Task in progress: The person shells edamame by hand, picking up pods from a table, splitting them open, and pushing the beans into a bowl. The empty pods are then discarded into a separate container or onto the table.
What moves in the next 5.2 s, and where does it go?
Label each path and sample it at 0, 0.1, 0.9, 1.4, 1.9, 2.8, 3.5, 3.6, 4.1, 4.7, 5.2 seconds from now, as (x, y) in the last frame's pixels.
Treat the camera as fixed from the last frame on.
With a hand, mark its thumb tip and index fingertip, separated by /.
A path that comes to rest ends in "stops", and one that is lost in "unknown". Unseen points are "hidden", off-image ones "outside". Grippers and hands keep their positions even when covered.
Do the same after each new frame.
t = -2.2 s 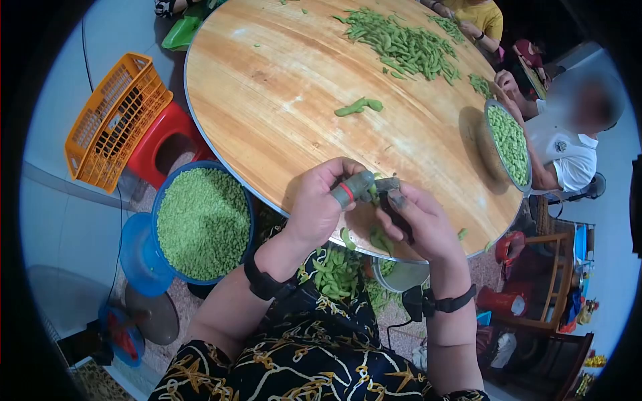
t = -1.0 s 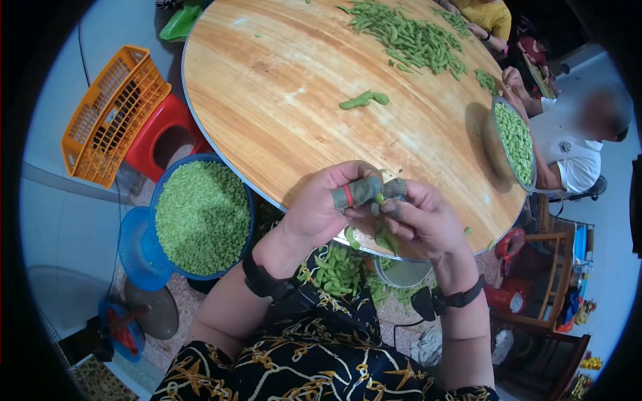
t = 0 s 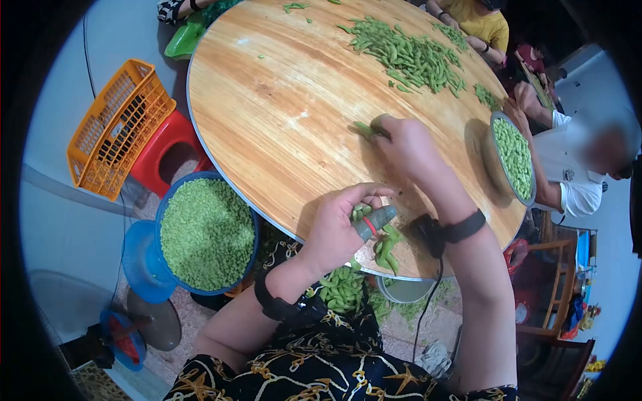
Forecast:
green edamame pod: (367, 129) (386, 133) (384, 226) (384, 231) (379, 229) (372, 178) (397, 227) (398, 231) hidden hidden hidden
handful of shelled beans: (360, 211) (360, 211) hidden hidden hidden hidden hidden hidden hidden (179, 219) hidden
left hand: (388, 218)/(393, 194) (390, 221)/(394, 192) (377, 211)/(384, 204) (379, 209)/(388, 208) (374, 201)/(383, 214) (371, 189)/(370, 167) (394, 223)/(406, 206) (384, 218)/(386, 204) (377, 262)/(379, 251) (175, 213)/(178, 204) (219, 155)/(222, 135)
right hand: (380, 139)/(380, 130) (393, 148)/(395, 139) (390, 229)/(385, 222) (406, 228)/(392, 240) (389, 228)/(377, 235) (375, 207)/(380, 204) (403, 198)/(396, 191) (410, 198)/(406, 190) (394, 247)/(395, 231) (393, 247)/(390, 233) (429, 155)/(430, 146)

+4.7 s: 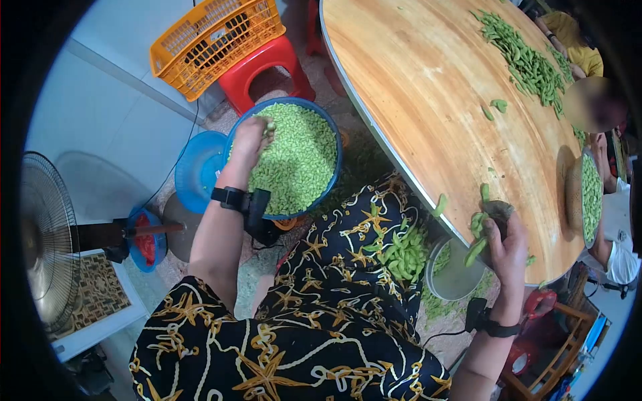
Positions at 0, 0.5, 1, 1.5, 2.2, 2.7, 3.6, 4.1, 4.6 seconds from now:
bunch of unshelled edamame pods: hidden (550, 71) (536, 67) (513, 70) (487, 129) (494, 150) stops
green edamame pod: hidden hidden hidden hidden hidden hidden (528, 195) (524, 212) (506, 219)
left hand: (268, 120)/(274, 112) (372, 61)/(378, 46) (469, 150)/(478, 127) (474, 152)/(482, 131) (486, 252)/(505, 228) (476, 197)/(485, 178) (500, 241)/(513, 231) (524, 205)/(526, 199) (509, 205)/(501, 201)
right hand: (489, 222)/(489, 209) (535, 154)/(536, 147) (550, 64)/(552, 66) (527, 68)/(527, 69) (506, 125)/(505, 124) (558, 180)/(553, 174) (534, 204)/(535, 206) (529, 222)/(517, 225) (512, 229)/(496, 237)

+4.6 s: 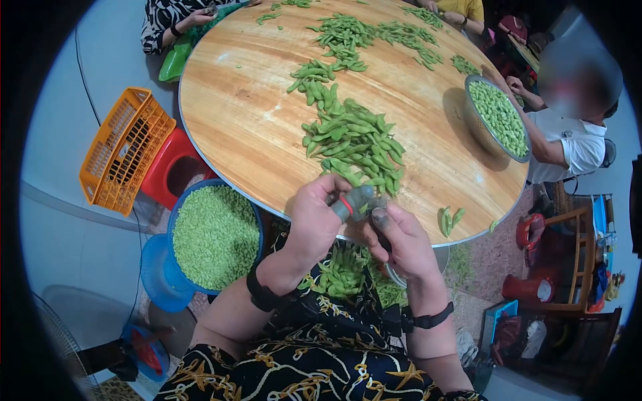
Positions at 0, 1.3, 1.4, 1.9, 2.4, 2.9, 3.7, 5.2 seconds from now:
green edamame pod: (367, 205) (384, 209) (386, 209) (381, 218) (383, 231) (388, 241) (397, 254) hidden
left hand: (361, 191)/(353, 192) (380, 233)/(395, 200) (379, 228)/(392, 194) (380, 229)/(390, 205) (374, 226)/(373, 217) (377, 247)/(379, 240) (374, 255)/(391, 245) (374, 232)/(371, 214)
right hand: (378, 209)/(366, 225) (387, 217)/(388, 214) (385, 217)/(386, 214) (386, 225)/(384, 225) (396, 219)/(392, 219) (389, 228)/(392, 227) (417, 211)/(410, 202) (376, 234)/(370, 236)

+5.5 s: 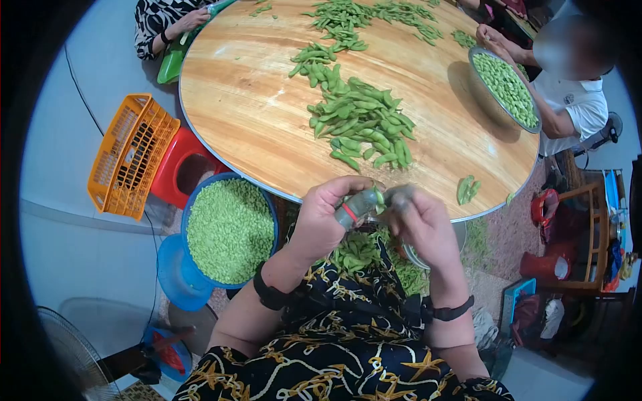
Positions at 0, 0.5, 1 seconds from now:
left hand: (372, 203)/(374, 182) (364, 230)/(391, 207) (365, 220)/(380, 194)
right hand: (385, 207)/(382, 219) (391, 200)/(382, 203) (391, 189)/(382, 192)

